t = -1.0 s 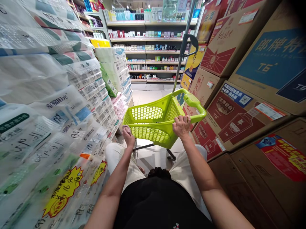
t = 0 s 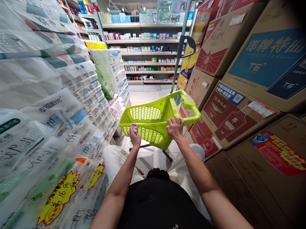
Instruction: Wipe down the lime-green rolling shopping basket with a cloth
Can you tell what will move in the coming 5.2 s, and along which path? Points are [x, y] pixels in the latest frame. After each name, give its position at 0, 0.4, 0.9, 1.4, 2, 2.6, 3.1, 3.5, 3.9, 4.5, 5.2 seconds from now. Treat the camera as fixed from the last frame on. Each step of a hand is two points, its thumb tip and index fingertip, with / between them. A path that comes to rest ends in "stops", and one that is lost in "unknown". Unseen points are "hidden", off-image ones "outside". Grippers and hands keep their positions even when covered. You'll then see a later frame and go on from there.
small pinkish cloth: [134, 129] [143, 129] [156, 129] [161, 135] [160, 133] [150, 137] [143, 132] [138, 135] [134, 133] [129, 130] [121, 133]
left hand: [138, 135]/[137, 127] [143, 135]/[143, 127] [156, 136]/[159, 126] [164, 136]/[167, 134] [162, 138]/[165, 136] [152, 137]/[154, 138] [144, 134]/[146, 135] [139, 135]/[140, 137] [135, 134]/[138, 134] [129, 134]/[132, 133] [123, 136]/[122, 135]
right hand: [168, 125]/[167, 123] [179, 121]/[178, 119] [179, 123]/[179, 123] [178, 124]/[177, 123] [178, 124]/[177, 123] [178, 125]/[177, 124] [178, 125]/[178, 124] [178, 125]/[177, 124] [178, 125]/[177, 124] [178, 125]/[177, 123] [182, 124]/[181, 123]

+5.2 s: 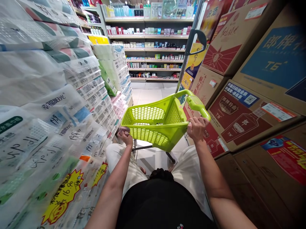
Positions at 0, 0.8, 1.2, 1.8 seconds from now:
lime-green rolling shopping basket: [159, 121] [164, 121] [166, 120] [167, 119]
small pinkish cloth: [124, 132] [131, 139] [133, 136] [137, 133]
left hand: [127, 134]/[126, 133] [134, 142]/[133, 141] [134, 141]/[133, 137] [138, 140]/[140, 133]
right hand: [189, 124]/[187, 123] [181, 122]/[178, 122] [154, 129]/[155, 132] [167, 127]/[167, 133]

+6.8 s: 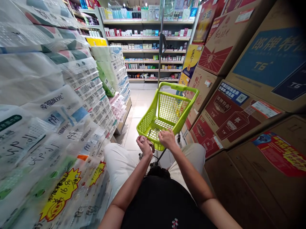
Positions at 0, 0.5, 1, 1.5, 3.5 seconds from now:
small pinkish cloth: [144, 141] [137, 136] [141, 137] [146, 138] [152, 142]
left hand: [145, 137]/[142, 137] [139, 135]/[135, 136] unknown
right hand: [159, 133]/[160, 137] [157, 140]/[159, 143] [166, 138]/[170, 144] [163, 139]/[166, 144] [171, 141]/[174, 146]

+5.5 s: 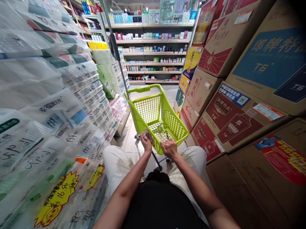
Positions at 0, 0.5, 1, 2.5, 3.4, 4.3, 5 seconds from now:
small pinkish cloth: [147, 136] [150, 127] [146, 124] [126, 114] [132, 122] [161, 136] [172, 142]
left hand: [147, 134]/[146, 132] [154, 130]/[155, 128] [150, 128]/[154, 127] [126, 117]/[129, 111] [134, 126]/[137, 120] [160, 137]/[164, 134] [173, 145]/[175, 143]
right hand: [161, 143]/[162, 149] [172, 140]/[169, 145] [166, 137]/[165, 139] [163, 131]/[164, 132] [169, 130]/[168, 131] [179, 132]/[170, 131] [194, 133]/[183, 129]

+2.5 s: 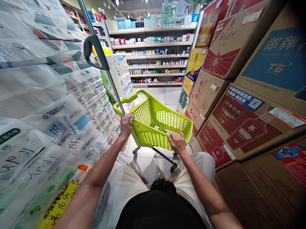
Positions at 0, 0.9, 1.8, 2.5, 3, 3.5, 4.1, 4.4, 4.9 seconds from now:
small pinkish cloth: [129, 118] [135, 126] [166, 141] [178, 147] [165, 143] [156, 137] [146, 129] [141, 132] [133, 124]
left hand: [130, 121]/[132, 115] [137, 130]/[140, 125] [165, 143]/[168, 139] [178, 151]/[181, 149] [167, 145]/[169, 146] unknown
right hand: [168, 136]/[168, 136] [174, 135]/[172, 136] [184, 137]/[175, 136] [202, 138]/[189, 134] [188, 138]/[179, 137] [175, 136]/[170, 135] [168, 132]/[164, 132] [165, 132]/[161, 130] [162, 132]/[160, 130]

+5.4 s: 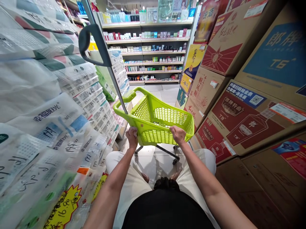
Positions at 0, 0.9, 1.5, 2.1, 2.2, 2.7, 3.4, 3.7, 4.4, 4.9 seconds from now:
lime-green rolling shopping basket: [156, 120] [158, 122] [163, 123] [165, 124] [163, 124] [166, 122] [166, 122] [166, 122] [167, 120] [166, 122]
small pinkish cloth: [133, 131] [138, 136] [129, 117] [134, 126] [133, 128] [130, 121] [135, 124] [137, 120] [154, 137] [148, 128]
left hand: [134, 130]/[134, 129] [140, 137]/[141, 135] [128, 122]/[131, 115] [138, 130]/[137, 123] [136, 130]/[134, 124] [133, 122]/[134, 119] [138, 127]/[138, 122] [140, 119]/[142, 121] [155, 139]/[148, 133] [149, 135]/[151, 125]
right hand: [171, 126]/[170, 131] [159, 129]/[162, 131] [167, 126]/[171, 131] [158, 126]/[159, 128] [158, 127]/[160, 128] [166, 126]/[167, 129] [164, 125]/[161, 128] [166, 122]/[163, 128] [166, 123]/[162, 128] [169, 121]/[167, 127]

